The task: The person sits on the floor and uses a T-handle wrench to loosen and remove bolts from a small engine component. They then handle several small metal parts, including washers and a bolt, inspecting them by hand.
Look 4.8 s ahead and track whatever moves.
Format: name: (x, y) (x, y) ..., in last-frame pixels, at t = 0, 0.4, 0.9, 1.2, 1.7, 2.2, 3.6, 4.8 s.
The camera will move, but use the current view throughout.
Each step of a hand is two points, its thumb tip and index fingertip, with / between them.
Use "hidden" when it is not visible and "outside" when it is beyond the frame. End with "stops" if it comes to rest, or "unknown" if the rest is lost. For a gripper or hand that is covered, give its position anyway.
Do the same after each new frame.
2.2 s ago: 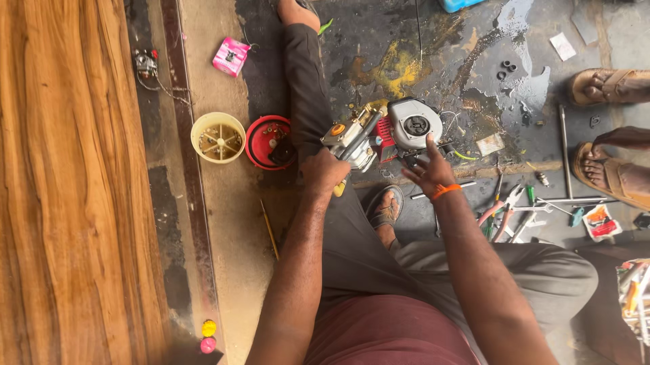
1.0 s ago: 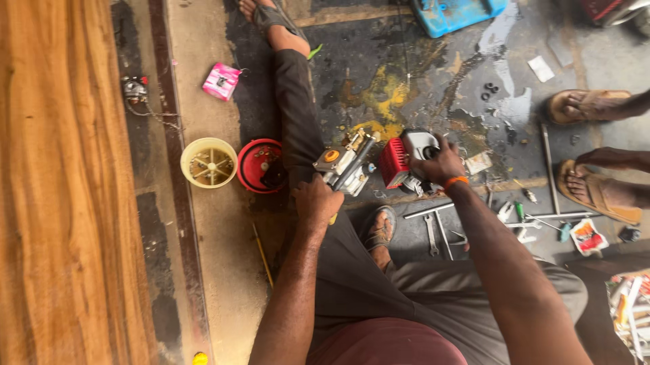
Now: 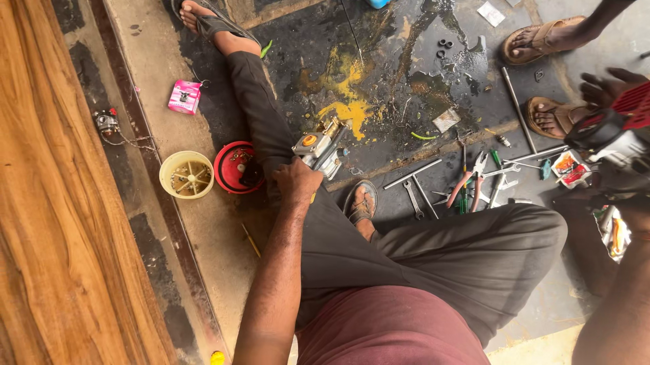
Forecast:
small grey engine with red cover: (620, 134) (613, 153) outside outside stops
silver pump with brass fittings: (321, 150) (325, 154) (319, 158) (332, 152) (361, 129) (380, 162) (364, 169) (338, 165)
left hand: (316, 177)/(297, 166) (318, 178)/(301, 166) (313, 181)/(297, 168) (321, 172)/(311, 166) (353, 157)/(338, 129) (354, 175)/(365, 146) (351, 185)/(345, 169) (318, 142)/(315, 142)
right hand: outside/(626, 148) (641, 142)/(614, 135) outside (541, 160)/(552, 145) (406, 192)/(408, 193) (406, 194)/(406, 196) (375, 169)/(378, 184) (382, 125)/(397, 103)

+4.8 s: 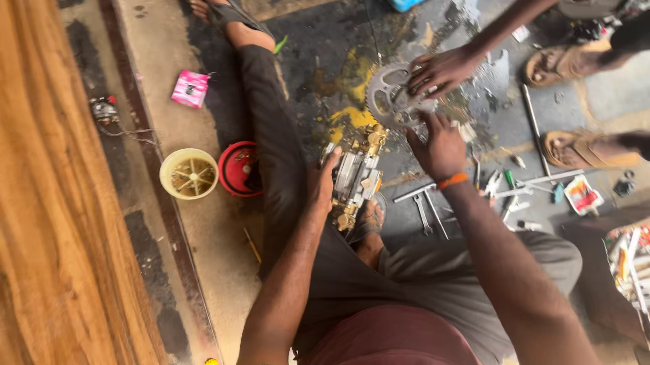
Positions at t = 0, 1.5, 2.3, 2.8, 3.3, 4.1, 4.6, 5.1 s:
silver pump with brass fittings: (356, 177) (399, 135) (406, 142) (403, 136) stops
steel T-handle wrench: (428, 198) (428, 198) (428, 198) (439, 191) (436, 191) (626, 173) (562, 149) (539, 156)
left hand: (336, 153)/(332, 151) (373, 133)/(370, 139) (379, 136)/(376, 149) (348, 174)/(319, 162) (439, 205)/(431, 183) (444, 191)/(434, 162) (443, 176)/(431, 169) (437, 178)/(432, 170)
right hand: (404, 138)/(420, 116) (455, 218)/(466, 205) (455, 213)/(467, 202) (436, 203)/(446, 204) (433, 204)/(438, 197) outside/(618, 185) (638, 130)/(586, 165) (562, 127)/(574, 117)

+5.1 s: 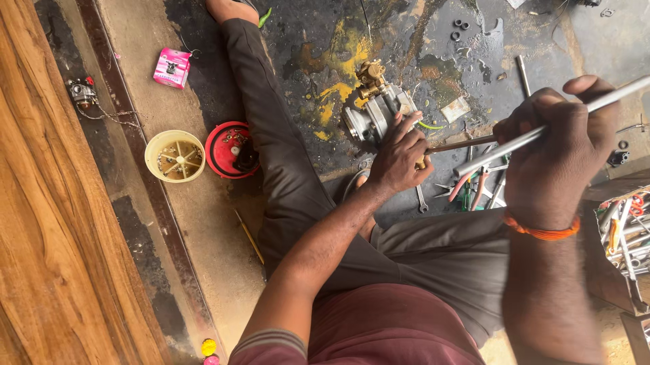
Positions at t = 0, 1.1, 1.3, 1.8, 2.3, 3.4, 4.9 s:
steel T-handle wrench: (528, 135) (521, 117) (510, 104) (513, 115) (505, 105) (503, 142) (470, 155)
left hand: (426, 158)/(422, 150) (455, 154)/(464, 126) (461, 140)/(462, 127) (461, 149)/(466, 134) (464, 144)/(464, 123) (432, 162)/(423, 147) (413, 176)/(420, 130)
right hand: (557, 104)/(569, 93) (535, 105)/(532, 81) (527, 120)/(553, 100) (484, 146)/(501, 102) (488, 136)/(497, 127) (470, 149)/(497, 113) (472, 131)/(461, 154)

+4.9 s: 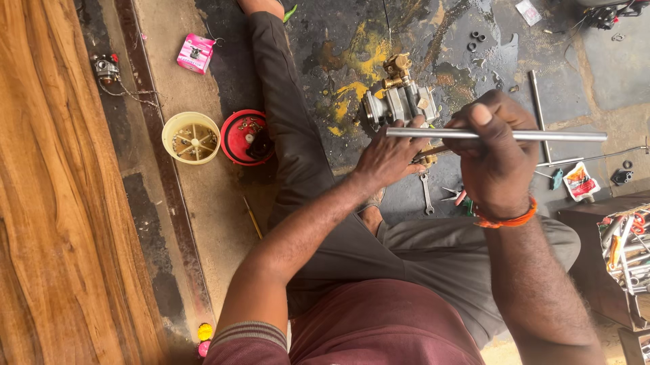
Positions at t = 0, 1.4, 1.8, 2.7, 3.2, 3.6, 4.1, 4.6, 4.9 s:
silver pump with brass fittings: (402, 105) (405, 109) (405, 108) (421, 108) stops
steel T-handle wrench: (482, 137) (511, 150) (485, 185) (458, 147) (459, 140) (472, 145) (474, 125) (491, 123) (510, 130)
left hand: (420, 173)/(430, 127) (440, 167)/(437, 143) (439, 179)/(446, 143) (437, 163)/(440, 154) (450, 154)/(462, 132) (450, 152)/(447, 137) (439, 150)/(448, 136) (449, 151)/(450, 136) (464, 157)/(460, 124)
right hand: (485, 115)/(473, 139) (512, 130)/(530, 100) (467, 182)/(450, 172) (479, 110)/(449, 100) (446, 154)/(449, 130) (442, 160)/(459, 131) (453, 148)/(463, 134) (460, 154)/(483, 112) (479, 123)/(473, 116)

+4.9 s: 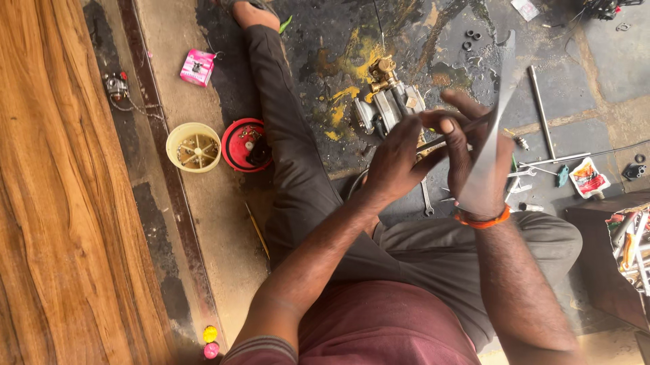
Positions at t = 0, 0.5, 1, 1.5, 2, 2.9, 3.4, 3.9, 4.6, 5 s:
steel T-handle wrench: (477, 124) (452, 140) (563, 122) (466, 159) (465, 177) (508, 2) (479, 13) (457, 50) (479, 19) (501, 17)
left hand: (440, 151)/(434, 120) (423, 157)/(408, 132) (399, 149)/(392, 145) (430, 151)/(407, 147) (382, 160)/(378, 127) (426, 100)/(395, 70) (425, 110)/(406, 80) (424, 109)/(408, 75) (423, 114)/(413, 78) (420, 116)/(413, 85)
right hand: (442, 118)/(439, 112) (426, 138)/(432, 123) (591, 120)/(595, 110) (448, 138)/(440, 137) (474, 160)/(437, 158) outside outside outside outside outside

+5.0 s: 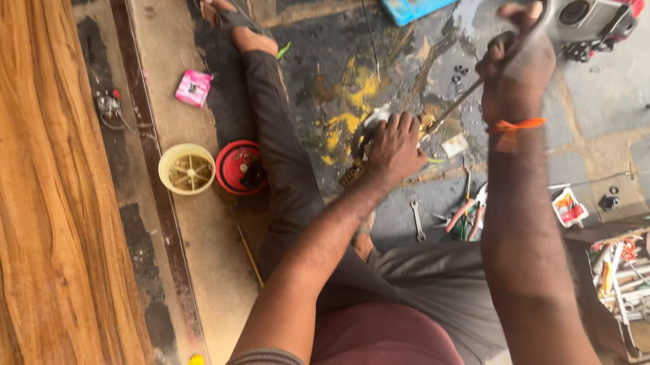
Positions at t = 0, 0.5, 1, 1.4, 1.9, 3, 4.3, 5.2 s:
steel T-handle wrench: (498, 66) (475, 51) (480, 49) (482, 59) (478, 41) (462, 52) (476, 32) (476, 41)
left hand: (417, 150)/(410, 120) (414, 147)/(407, 121) (418, 146)/(408, 124) (418, 146)/(408, 124) (419, 146)/(409, 122) (418, 150)/(414, 120) (421, 151)/(417, 132) (435, 132)/(417, 115)
right hand: (537, 16)/(509, 14) (472, 27)/outside (506, 20)/(481, 29) (524, 25)/(516, 15) outside/(500, 9) outside/(490, 7) (473, 23)/outside (493, 4)/(459, 18)

